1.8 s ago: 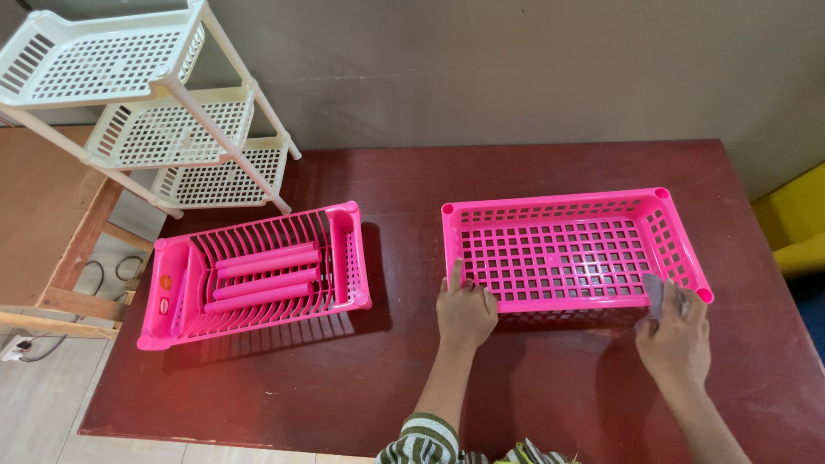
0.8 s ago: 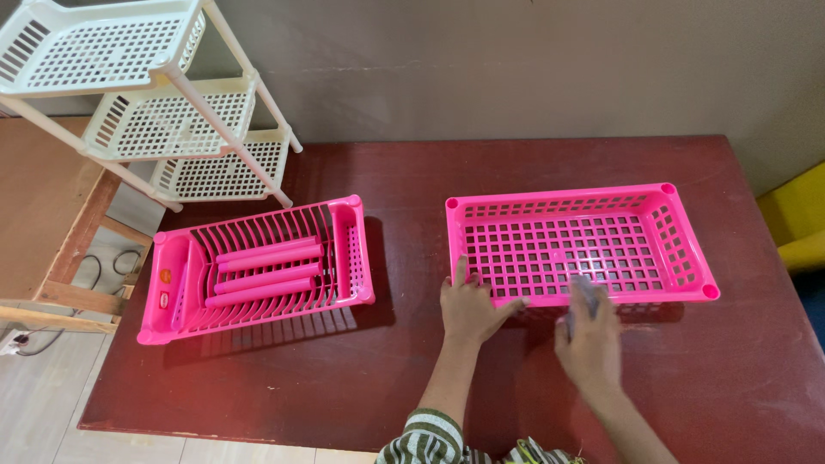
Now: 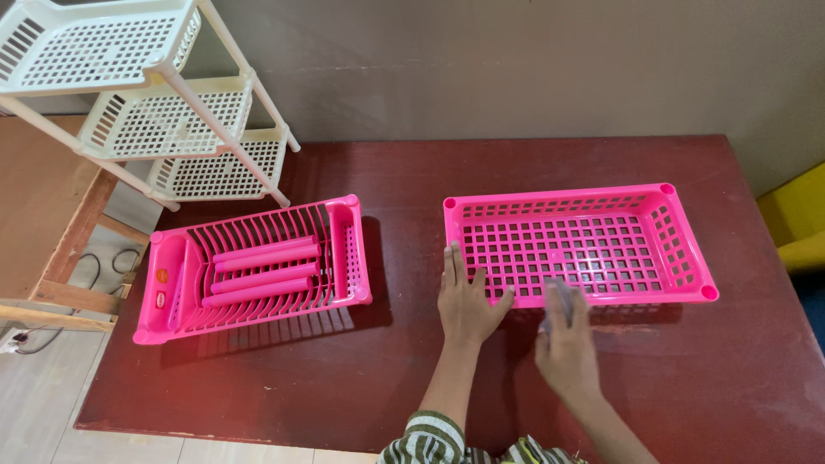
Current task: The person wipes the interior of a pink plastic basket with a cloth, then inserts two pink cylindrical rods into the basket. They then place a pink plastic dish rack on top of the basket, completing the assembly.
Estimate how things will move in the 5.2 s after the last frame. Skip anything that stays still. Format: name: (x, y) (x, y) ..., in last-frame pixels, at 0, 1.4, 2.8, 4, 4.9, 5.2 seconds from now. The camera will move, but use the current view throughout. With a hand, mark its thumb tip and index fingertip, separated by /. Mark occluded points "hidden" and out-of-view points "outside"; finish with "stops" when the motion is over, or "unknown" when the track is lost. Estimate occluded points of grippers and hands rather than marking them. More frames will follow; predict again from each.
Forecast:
grey cloth: (557, 298) (659, 295) (678, 295) (537, 302) (536, 303) (675, 293)
right hand: (545, 330)/(550, 285) (629, 330)/(647, 283) (672, 327)/(681, 277) (539, 329)/(535, 291) (547, 336)/(542, 290) (661, 322)/(682, 275)

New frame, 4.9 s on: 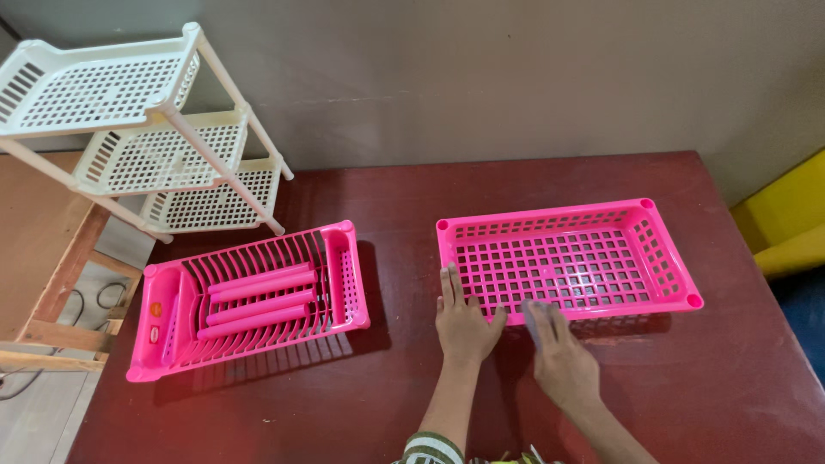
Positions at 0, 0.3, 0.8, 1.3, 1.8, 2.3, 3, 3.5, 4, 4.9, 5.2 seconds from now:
grey cloth: (535, 318) (668, 303) (539, 318) (597, 311) (671, 307) (536, 322) (563, 317) (678, 303) (682, 310) (677, 306) (575, 319)
left hand: (501, 308)/(473, 297) (502, 308)/(474, 299) (504, 308)/(474, 299) (504, 307)/(474, 299) (505, 308)/(476, 310) (506, 304)/(480, 309) (506, 308)/(479, 310) (507, 308)/(480, 312) (505, 310)/(481, 315) (504, 309)/(479, 318) (512, 313)/(486, 296)
right hand: (548, 350)/(541, 305) (657, 332)/(673, 285) (547, 350)/(544, 304) (588, 340)/(591, 294) (664, 337)/(673, 285) (548, 356)/(541, 308) (564, 353)/(558, 305) (660, 334)/(674, 281) (669, 343)/(673, 288) (664, 332)/(676, 286) (577, 352)/(580, 307)

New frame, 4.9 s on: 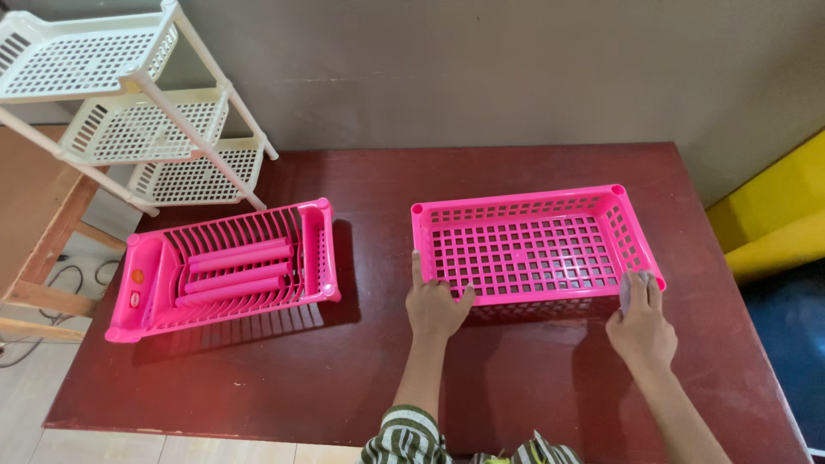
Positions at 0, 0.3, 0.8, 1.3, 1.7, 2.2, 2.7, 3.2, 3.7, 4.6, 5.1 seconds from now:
grey cloth: (632, 290) (535, 301) (564, 294) (584, 297) (478, 312) (607, 298) (610, 297) (517, 311) (627, 293) (594, 205) (586, 193)
left hand: (468, 290)/(445, 298) (475, 293)/(452, 277) (444, 286)/(442, 254) (449, 283)/(445, 263) (453, 281)/(445, 266) (449, 286)/(442, 277) (447, 285)/(441, 280) (449, 283)/(445, 285) (467, 288)/(448, 283) (444, 253)/(424, 219) (443, 257)/(427, 222)
right hand: (619, 315)/(632, 271) (535, 332)/(540, 289) (554, 318)/(570, 278) (575, 330)/(576, 282) (484, 345)/(474, 298) (602, 327)/(623, 281) (599, 331)/(600, 283) (519, 349)/(512, 298) (612, 313)/(622, 280) (594, 216)/(609, 197) (603, 214)/(605, 190)

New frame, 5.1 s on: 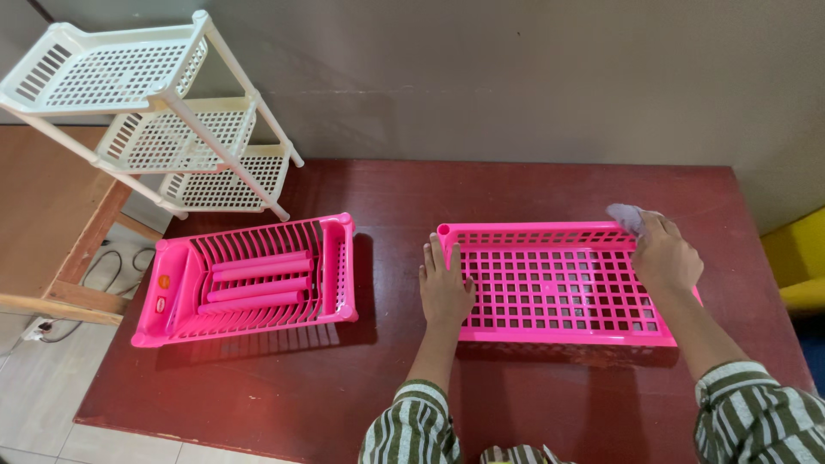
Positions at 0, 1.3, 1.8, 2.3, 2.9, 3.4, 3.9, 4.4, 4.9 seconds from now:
grey cloth: (628, 218) (521, 227) (591, 225) (493, 231) (599, 229) (485, 230) (508, 227) (635, 226) (579, 228)
right hand: (646, 243)/(650, 216) (540, 264)/(515, 219) (606, 265)/(591, 211) (516, 267)/(481, 229) (594, 258)/(599, 211) (497, 262)/(465, 225) (519, 262)/(499, 218) (635, 259)/(633, 209) (570, 255)/(575, 219)

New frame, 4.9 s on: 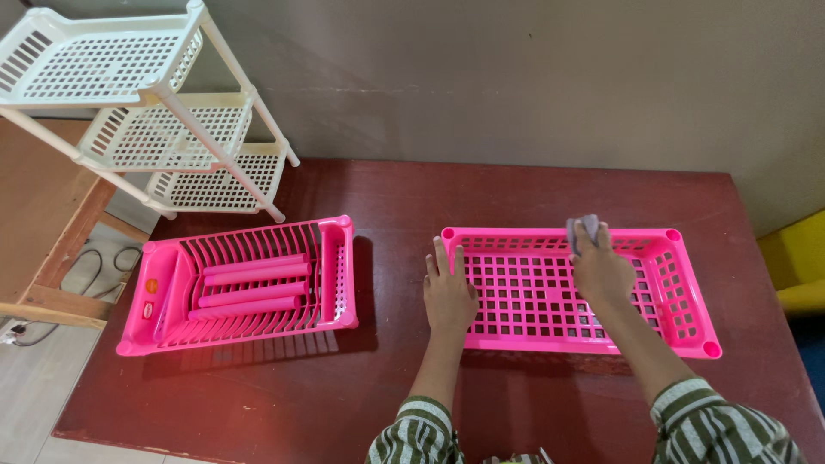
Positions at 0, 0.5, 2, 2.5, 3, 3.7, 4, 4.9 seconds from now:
grey cloth: (585, 232) (609, 224) (620, 227) (495, 232) (613, 228) (647, 227) (640, 228) (621, 228)
right hand: (575, 259)/(581, 223) (621, 251)/(607, 222) (623, 255)/(613, 221) (518, 266)/(489, 228) (617, 263)/(610, 222) (644, 268)/(646, 217) (636, 262)/(638, 216) (630, 259)/(622, 218)

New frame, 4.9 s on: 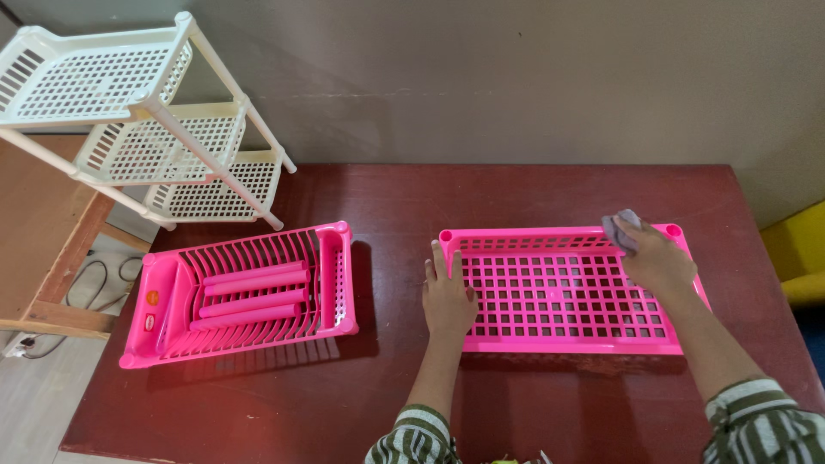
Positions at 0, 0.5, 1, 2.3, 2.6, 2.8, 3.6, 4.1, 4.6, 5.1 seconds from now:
grey cloth: (623, 228) (625, 227) (611, 225) (570, 229) (481, 235) (507, 233) (625, 229) (539, 237) (653, 237) (631, 237)
right hand: (633, 259)/(624, 218) (611, 271)/(606, 219) (604, 249)/(615, 215) (566, 268)/(562, 218) (497, 275)/(469, 231) (526, 273)/(499, 227) (631, 269)/(624, 216) (553, 280)/(532, 231) (652, 279)/(650, 225) (628, 277)/(624, 226)

